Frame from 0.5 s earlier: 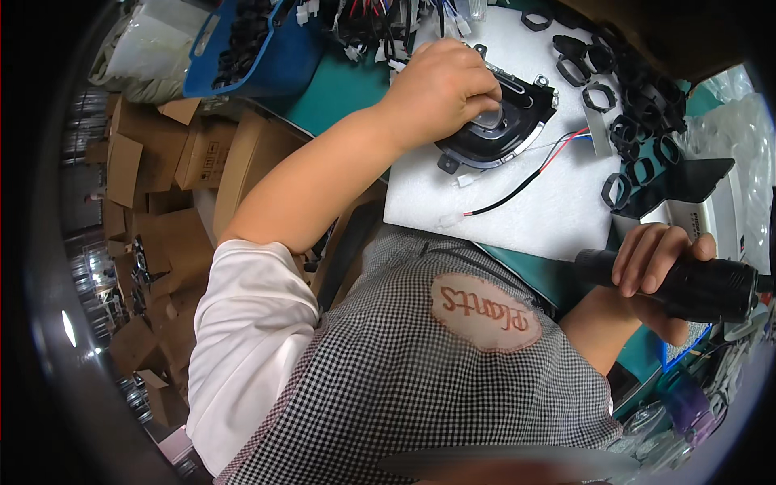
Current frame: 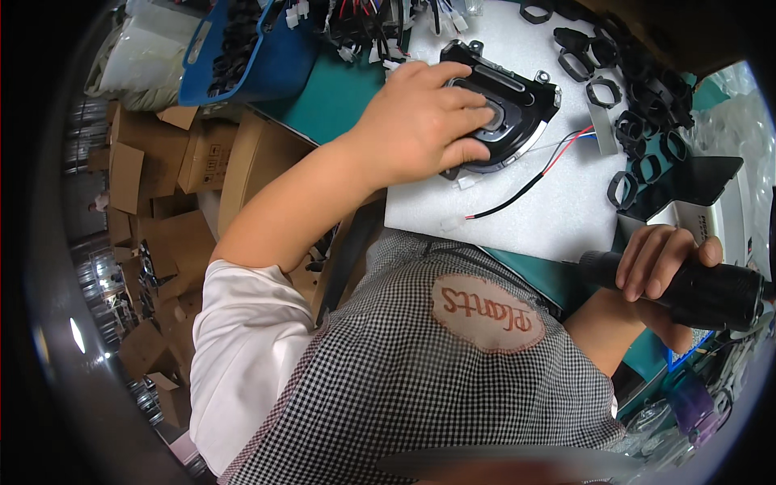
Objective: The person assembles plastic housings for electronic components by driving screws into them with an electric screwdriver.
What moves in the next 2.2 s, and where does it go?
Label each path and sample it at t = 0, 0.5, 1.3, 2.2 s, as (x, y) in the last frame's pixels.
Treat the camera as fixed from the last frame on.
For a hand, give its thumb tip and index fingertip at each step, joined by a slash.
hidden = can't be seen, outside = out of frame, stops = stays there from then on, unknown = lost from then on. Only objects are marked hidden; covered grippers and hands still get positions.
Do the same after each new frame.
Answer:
black plastic retaining ring: (536, 11) (536, 11) (582, 38) (489, 117)
left hand: (479, 148)/(488, 116) (545, 124)/(554, 98) (565, 53)/(563, 39) (458, 117)/(465, 110)
right hand: (666, 366)/(711, 245) (667, 365)/(712, 242) (663, 370)/(710, 256) (669, 361)/(708, 229)

